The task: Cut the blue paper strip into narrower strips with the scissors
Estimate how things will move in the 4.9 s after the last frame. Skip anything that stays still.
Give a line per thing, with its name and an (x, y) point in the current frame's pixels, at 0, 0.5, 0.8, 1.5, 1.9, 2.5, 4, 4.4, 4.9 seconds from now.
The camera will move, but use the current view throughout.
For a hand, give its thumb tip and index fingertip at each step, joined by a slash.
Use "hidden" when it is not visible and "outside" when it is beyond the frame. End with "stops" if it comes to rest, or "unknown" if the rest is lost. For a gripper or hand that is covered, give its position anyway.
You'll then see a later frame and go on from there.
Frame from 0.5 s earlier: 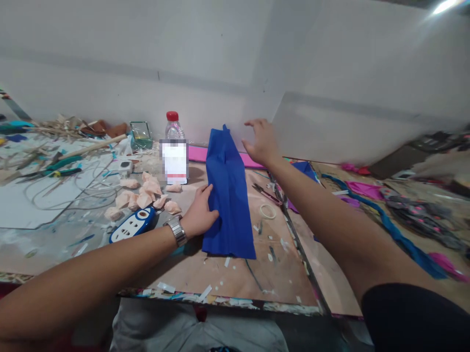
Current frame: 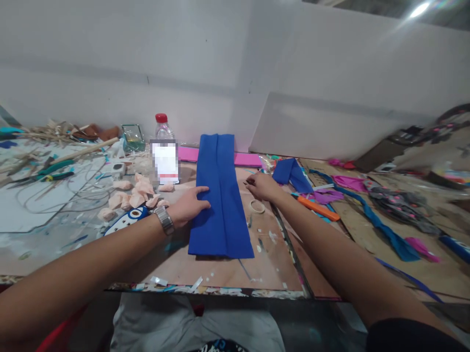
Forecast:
wide blue paper strip: (219, 193) (219, 196) (218, 197) (220, 198) (224, 198) (224, 176) (221, 184) (221, 184) (222, 177)
pink thread snips: (252, 186) (258, 190) (265, 185) (245, 200) (252, 190) (253, 198) (239, 171) (244, 162) (249, 162)
right hand: (247, 186)/(247, 182) (254, 192)/(257, 189) (261, 189)/(259, 180) (243, 201)/(235, 201) (242, 194)/(238, 196) (238, 204)/(235, 206) (234, 173)/(231, 179) (233, 162)/(235, 160) (244, 161)/(241, 168)

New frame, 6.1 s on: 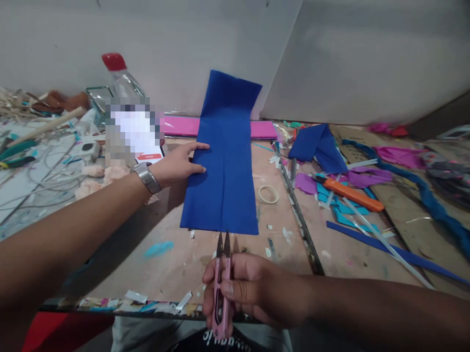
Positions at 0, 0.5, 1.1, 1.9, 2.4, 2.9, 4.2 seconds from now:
pink thread snips: (222, 284) (223, 278) (225, 282) (223, 283) (225, 275) (226, 270) (225, 270)
left hand: (208, 170)/(212, 148) (212, 167)/(216, 155) (214, 168)/(221, 158) (218, 175)/(222, 151) (218, 176)/(223, 157) (218, 179)/(225, 164) (218, 179)/(225, 165)
right hand: (221, 292)/(207, 284) (222, 271)/(216, 282) (219, 286)/(215, 295) (216, 292)/(216, 292) (219, 275)/(215, 277) (220, 272)/(216, 280) (217, 268)/(215, 288)

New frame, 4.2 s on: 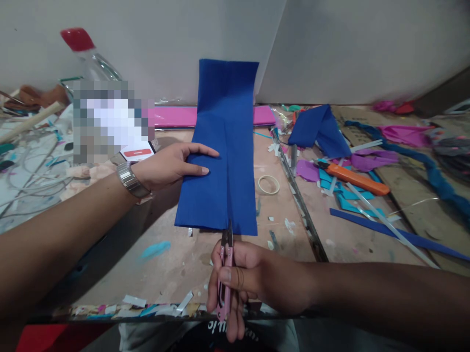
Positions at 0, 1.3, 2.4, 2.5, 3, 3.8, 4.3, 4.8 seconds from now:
right hand: (215, 271)/(216, 289) (218, 269)/(217, 288) (215, 268)/(219, 287) (215, 268)/(219, 288) (219, 280)/(217, 296) (219, 276)/(222, 287) stops

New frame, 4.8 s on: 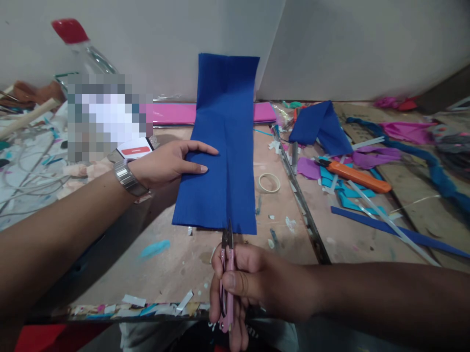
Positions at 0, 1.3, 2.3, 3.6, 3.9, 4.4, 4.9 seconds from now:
pink thread snips: (227, 275) (227, 267) (227, 263) (230, 256) stops
right hand: (221, 277)/(216, 297) (223, 269)/(222, 283) (224, 263)/(221, 275) (224, 248)/(217, 260) (222, 247)/(219, 260) (221, 244)/(218, 265) (220, 243)/(218, 266)

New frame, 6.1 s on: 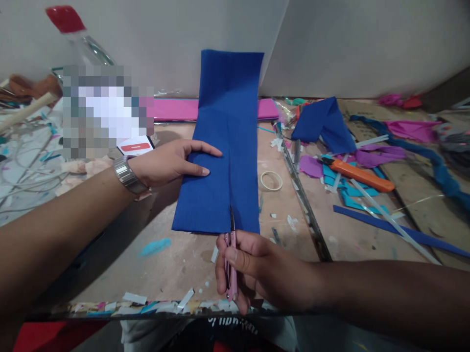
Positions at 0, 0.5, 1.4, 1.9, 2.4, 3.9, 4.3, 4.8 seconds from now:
left hand: (214, 174)/(223, 155) (214, 175)/(224, 156) (215, 176)/(225, 157) (215, 176)/(225, 157) (215, 177)/(225, 157) (217, 178)/(227, 158) (219, 180)/(228, 162) (219, 182)/(229, 163)
right hand: (221, 244)/(224, 262) (219, 242)/(221, 267) (223, 242)/(220, 266) (222, 241)/(221, 266) (220, 237)/(221, 272) (222, 240)/(224, 266) stops

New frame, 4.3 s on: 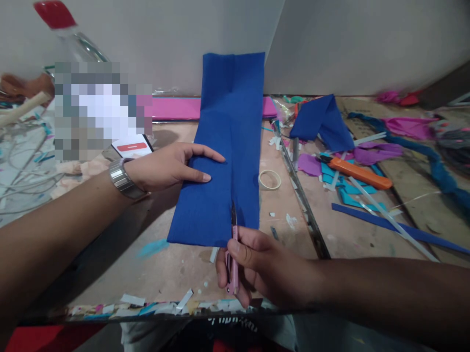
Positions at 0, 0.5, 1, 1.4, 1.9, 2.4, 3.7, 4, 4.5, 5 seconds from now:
wide blue paper strip: (226, 149) (227, 150) (227, 150) (228, 152) (228, 152) (227, 151) (227, 157) stops
right hand: (226, 239)/(225, 265) (225, 238)/(226, 264) (225, 237)/(226, 266) (226, 234)/(226, 255) (227, 237)/(225, 262) (227, 241)/(223, 275) (227, 240)/(227, 259) stops

